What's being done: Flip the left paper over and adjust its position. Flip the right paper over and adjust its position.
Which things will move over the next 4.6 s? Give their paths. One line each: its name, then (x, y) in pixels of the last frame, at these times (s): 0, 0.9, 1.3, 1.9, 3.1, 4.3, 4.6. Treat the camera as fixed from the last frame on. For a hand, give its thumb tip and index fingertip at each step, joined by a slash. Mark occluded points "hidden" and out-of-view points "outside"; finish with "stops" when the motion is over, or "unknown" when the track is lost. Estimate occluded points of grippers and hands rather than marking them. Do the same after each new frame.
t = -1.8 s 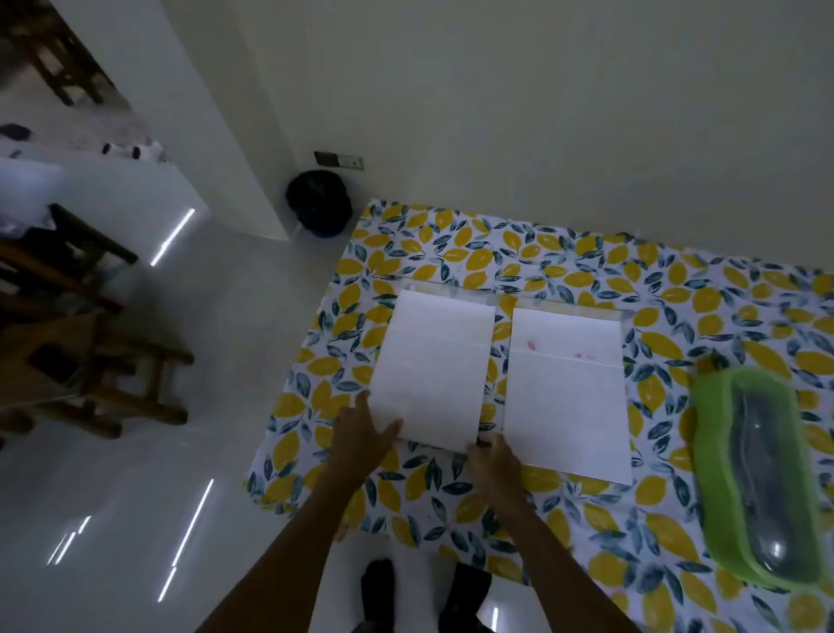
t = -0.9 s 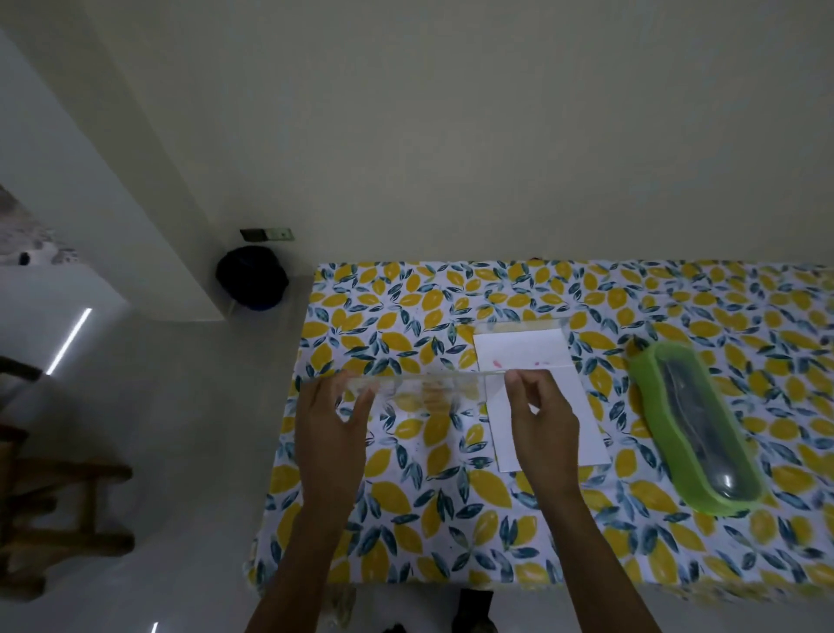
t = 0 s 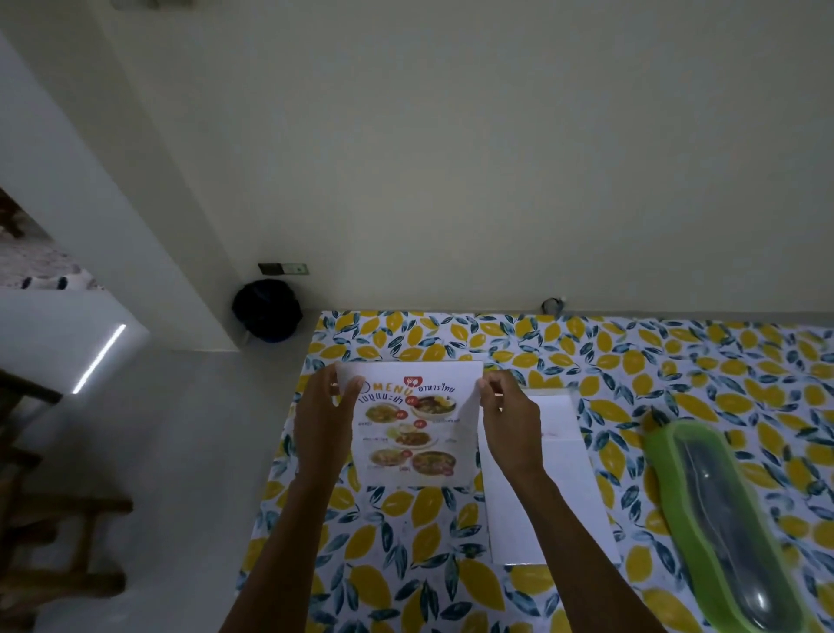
Chinese food menu in acrylic stand: (553, 472) (553, 472) (553, 472) (544, 471) (601, 592) (579, 433) (581, 433)
left hand: (359, 378)/(345, 374) (452, 513)/(419, 475) (518, 511)/(493, 490) (527, 525)/(494, 511) (572, 615)/(536, 585) (568, 405)/(529, 338) (567, 411)/(531, 355)
right hand: (486, 382)/(484, 387) (576, 521)/(575, 516) (629, 520)/(625, 517) (613, 535)/(612, 526) outside (643, 404)/(668, 354) (643, 416)/(663, 369)

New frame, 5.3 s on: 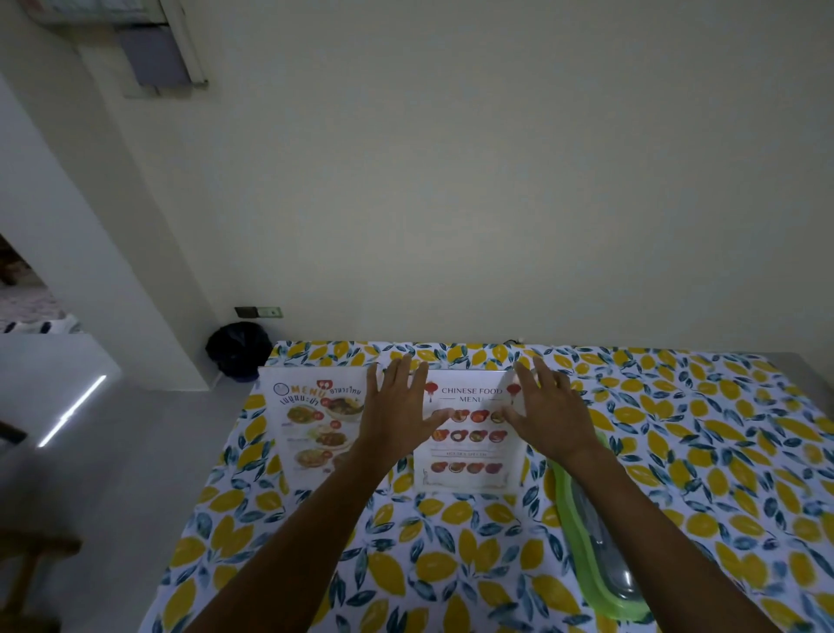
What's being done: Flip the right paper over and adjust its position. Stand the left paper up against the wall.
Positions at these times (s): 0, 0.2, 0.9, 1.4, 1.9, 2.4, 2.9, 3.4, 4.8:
Thai food menu in acrylic stand: (319, 428) (319, 428) (319, 428) (319, 428) (333, 427) (310, 363) (303, 301) (302, 306) (303, 308)
left hand: (449, 407)/(421, 360) (439, 421)/(409, 374) (300, 522)/(266, 475) (287, 471)/(255, 439) (282, 478)/(264, 466) (263, 397)/(250, 398) (262, 324)/(253, 325) (269, 327)/(261, 326) (270, 321)/(261, 323)
right hand: (499, 408)/(522, 362) (488, 429)/(506, 382) (373, 510)/(395, 454) (372, 472)/(397, 433) (374, 451)/(393, 443) (351, 382)/(369, 377) (337, 320)/(352, 319) (337, 321)/(349, 321) (342, 330)/(349, 329)

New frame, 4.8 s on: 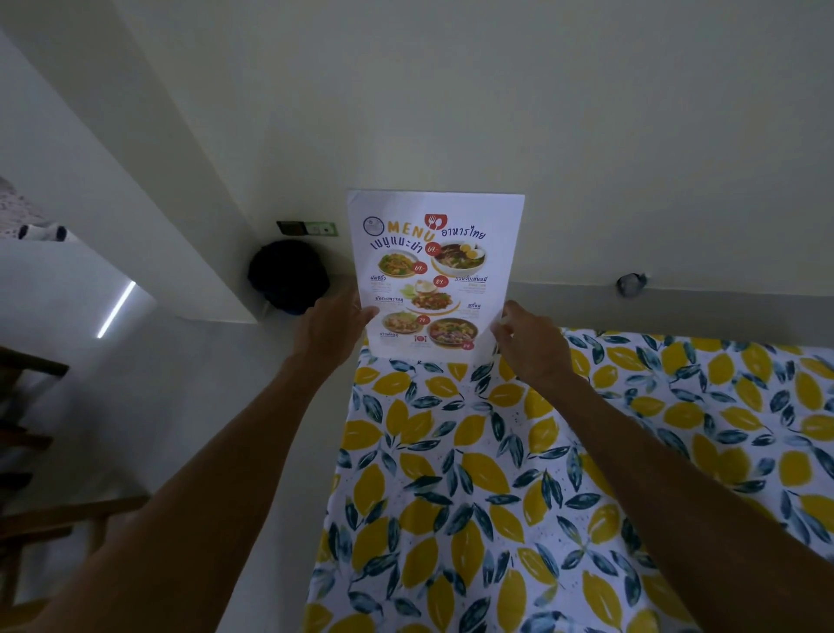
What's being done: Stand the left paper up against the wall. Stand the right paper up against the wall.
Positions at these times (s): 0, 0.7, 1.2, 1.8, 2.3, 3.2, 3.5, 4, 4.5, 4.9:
left hand: (373, 305)/(357, 304) (375, 317)/(352, 304) (405, 350)/(363, 303) (538, 594)/(443, 446) outside outside/(778, 543) outside outside outside outside
right hand: (498, 322)/(507, 318) (493, 336)/(513, 317) (522, 361)/(562, 315) (625, 621)/(668, 464) outside outside outside outside outside outside

